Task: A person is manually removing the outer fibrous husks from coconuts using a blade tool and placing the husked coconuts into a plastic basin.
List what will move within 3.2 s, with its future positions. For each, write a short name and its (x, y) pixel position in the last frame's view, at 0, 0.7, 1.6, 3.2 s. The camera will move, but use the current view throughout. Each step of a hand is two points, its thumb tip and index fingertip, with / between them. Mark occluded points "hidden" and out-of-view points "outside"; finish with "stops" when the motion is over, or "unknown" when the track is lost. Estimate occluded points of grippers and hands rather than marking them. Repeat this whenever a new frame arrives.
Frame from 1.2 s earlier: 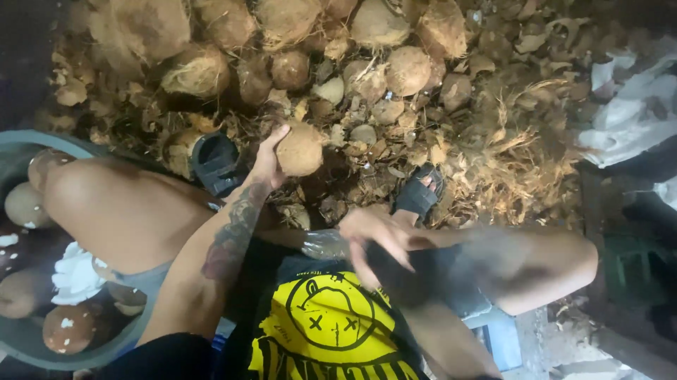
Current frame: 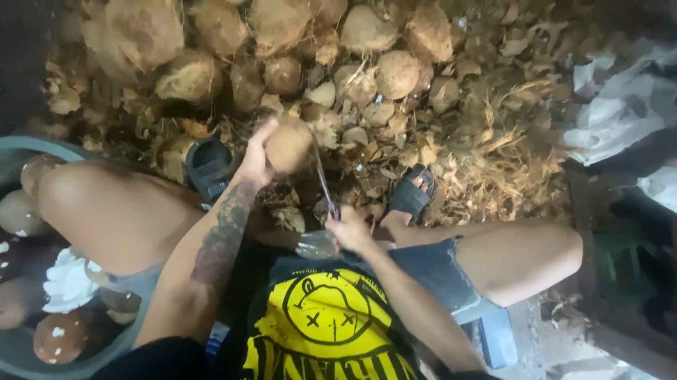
machete with dark handle: (324, 182) (342, 180) hidden (323, 173)
right hand: (325, 226)/(332, 232) (340, 225)/(342, 234) (340, 231)/(341, 234) (353, 209)/(353, 214)

